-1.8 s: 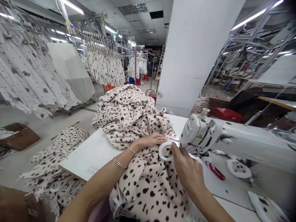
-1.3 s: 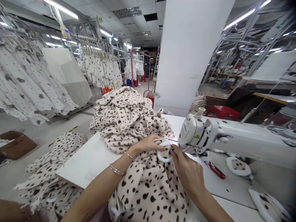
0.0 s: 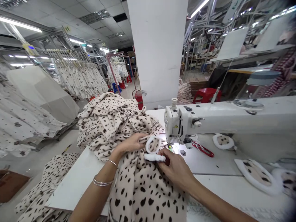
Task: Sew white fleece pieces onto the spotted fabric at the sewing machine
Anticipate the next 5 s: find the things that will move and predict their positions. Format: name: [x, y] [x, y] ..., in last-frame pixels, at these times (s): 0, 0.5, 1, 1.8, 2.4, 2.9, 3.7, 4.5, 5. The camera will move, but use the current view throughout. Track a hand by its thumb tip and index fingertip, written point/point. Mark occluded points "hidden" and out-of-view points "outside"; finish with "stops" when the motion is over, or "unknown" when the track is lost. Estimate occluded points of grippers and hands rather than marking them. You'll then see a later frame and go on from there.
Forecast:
spotted fabric garment: [146, 188] [150, 166] [157, 184] [158, 173] [159, 175] [159, 176] [153, 167] [156, 172] [155, 167]
small white-rimmed fleece ear piece: [155, 158] [170, 189] [167, 166] [171, 164] [170, 164] [170, 165] [174, 164] [176, 164] [173, 161]
red thread snips: [203, 149] [203, 149] [203, 149] [203, 149] [203, 149] [203, 149] [203, 149] [198, 145] [192, 151]
left hand: [146, 147]/[153, 141] [168, 181]/[170, 172] [168, 161]/[166, 163] [170, 161]/[171, 162] [169, 161]/[168, 162] [169, 161]/[169, 163] [174, 166]/[177, 162] stops

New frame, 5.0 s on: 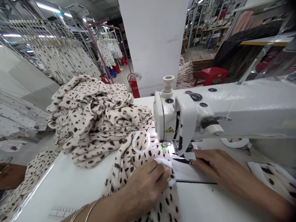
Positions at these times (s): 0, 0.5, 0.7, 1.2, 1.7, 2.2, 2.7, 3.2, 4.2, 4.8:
spotted fabric garment: [141, 179] [141, 180] [142, 180] [143, 186] [144, 185] [143, 184] [145, 185] [147, 190] stops
small white-rimmed fleece ear piece: [141, 142] [141, 142] [141, 142] [141, 142] [141, 142] [141, 142] [139, 135] stops
small white-rimmed fleece ear piece: [166, 170] [170, 172] [170, 172] [170, 173] [169, 173] [167, 168] [164, 160] [164, 158] [163, 156] [163, 155]
red thread snips: [192, 152] [182, 163] [181, 163] [190, 159] [188, 168] [181, 165] [179, 157] stops
left hand: [167, 179]/[171, 170] [169, 180]/[173, 172] [169, 179]/[174, 171] [167, 178]/[175, 173] [170, 179]/[174, 171] [167, 172]/[173, 166] [163, 163]/[168, 158] [163, 160]/[166, 158] stops

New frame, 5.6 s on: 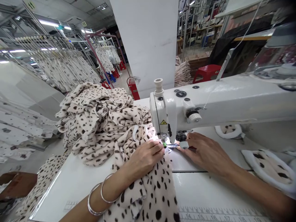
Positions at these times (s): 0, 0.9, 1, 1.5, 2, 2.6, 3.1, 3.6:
spotted fabric garment: [148, 182] [147, 182] [146, 183] [144, 187] [144, 187] [133, 200] [121, 210] [136, 212]
small white-rimmed fleece ear piece: [139, 132] [138, 131] [138, 131] [137, 133] [138, 132] [127, 144] [120, 156] hidden
small white-rimmed fleece ear piece: hidden hidden hidden hidden hidden [152, 155] [143, 175] hidden
red thread snips: [178, 147] [189, 136] [190, 135] [196, 135] stops
left hand: [162, 153]/[166, 152] [159, 144]/[161, 147] [158, 144]/[161, 146] [158, 146]/[162, 146] [154, 144]/[162, 146] [146, 164]/[159, 159] [119, 159]/[113, 155] outside/[134, 219]

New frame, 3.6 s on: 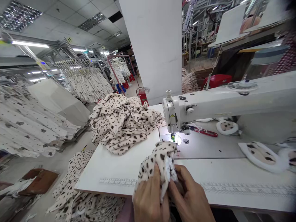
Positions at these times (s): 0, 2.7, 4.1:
spotted fabric garment: [157, 166] outside outside
left hand: [162, 183]/[158, 164] outside outside

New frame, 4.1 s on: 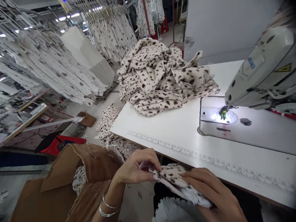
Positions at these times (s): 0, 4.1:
spotted fabric garment: [178, 183] [177, 117]
left hand: [163, 180]/[162, 176] [218, 151]/[212, 143]
right hand: [197, 187]/[183, 180] [205, 138]/[214, 116]

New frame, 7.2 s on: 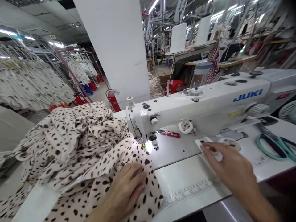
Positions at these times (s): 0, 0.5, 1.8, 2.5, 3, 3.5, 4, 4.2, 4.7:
spotted fabric garment: [111, 182] outside stops
large white-rimmed fleece piece: [207, 147] [207, 147] [200, 147] [188, 136] [177, 172] [168, 181] [155, 187] [146, 190] [141, 189]
large white-rimmed fleece piece: [230, 145] [230, 144] [238, 139] [245, 151] [217, 174] [181, 204] [160, 208] [151, 208] [146, 207]
small round white-rimmed fleece piece: [186, 127] [186, 127] [186, 127] [205, 143] [203, 148] stops
left hand: [139, 182]/[148, 175] [158, 179]/[163, 182] [201, 145]/[198, 142] [198, 134]/[195, 129] [195, 189]/[182, 159] [167, 172]/[176, 169] [152, 195]/[156, 168] [142, 189]/[141, 173] [135, 186]/[140, 177]
right hand: [201, 149]/[200, 147] [214, 144]/[219, 138] [244, 139]/[246, 137] [243, 157]/[244, 152] [186, 200]/[180, 196] [185, 211]/[169, 207] [166, 210]/[166, 192] [159, 221]/[163, 192] [157, 209]/[160, 208]

